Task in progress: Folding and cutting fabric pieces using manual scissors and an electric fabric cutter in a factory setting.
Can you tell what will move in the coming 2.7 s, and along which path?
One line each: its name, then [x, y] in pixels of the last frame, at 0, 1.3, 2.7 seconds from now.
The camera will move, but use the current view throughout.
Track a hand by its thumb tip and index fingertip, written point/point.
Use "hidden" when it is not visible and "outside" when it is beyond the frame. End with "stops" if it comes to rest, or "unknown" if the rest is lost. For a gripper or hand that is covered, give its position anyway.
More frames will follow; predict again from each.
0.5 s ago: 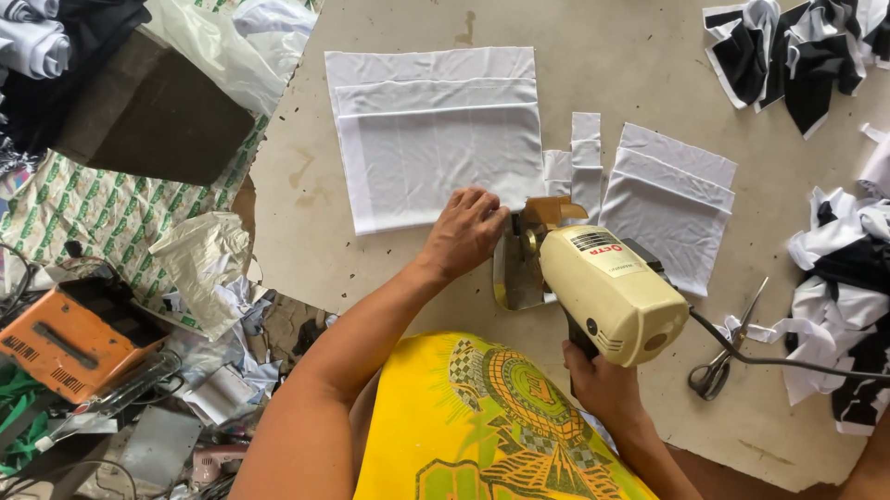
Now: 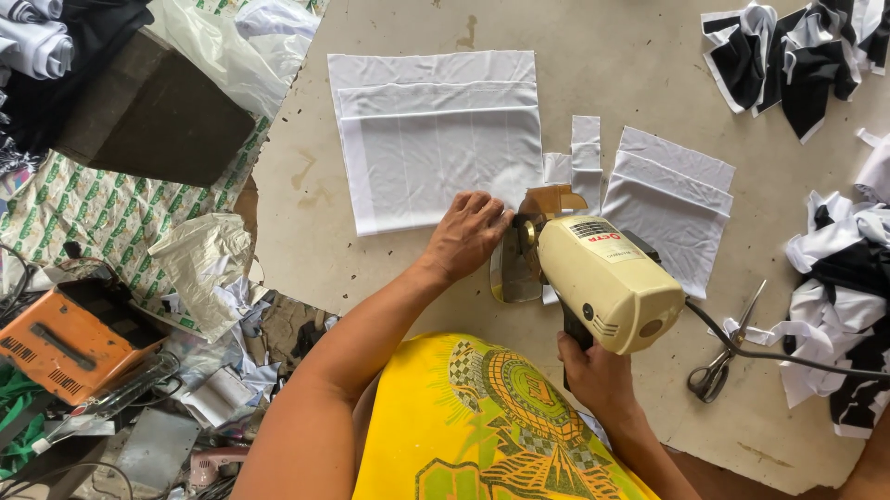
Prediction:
cream electric fabric cutter: [598, 278] [598, 200] [593, 157]
left hand: [495, 223]/[509, 211] [500, 222]/[504, 224] [529, 243]/[530, 205]
right hand: [561, 337]/[566, 343] [560, 268]/[561, 289] [552, 231]/[554, 254]

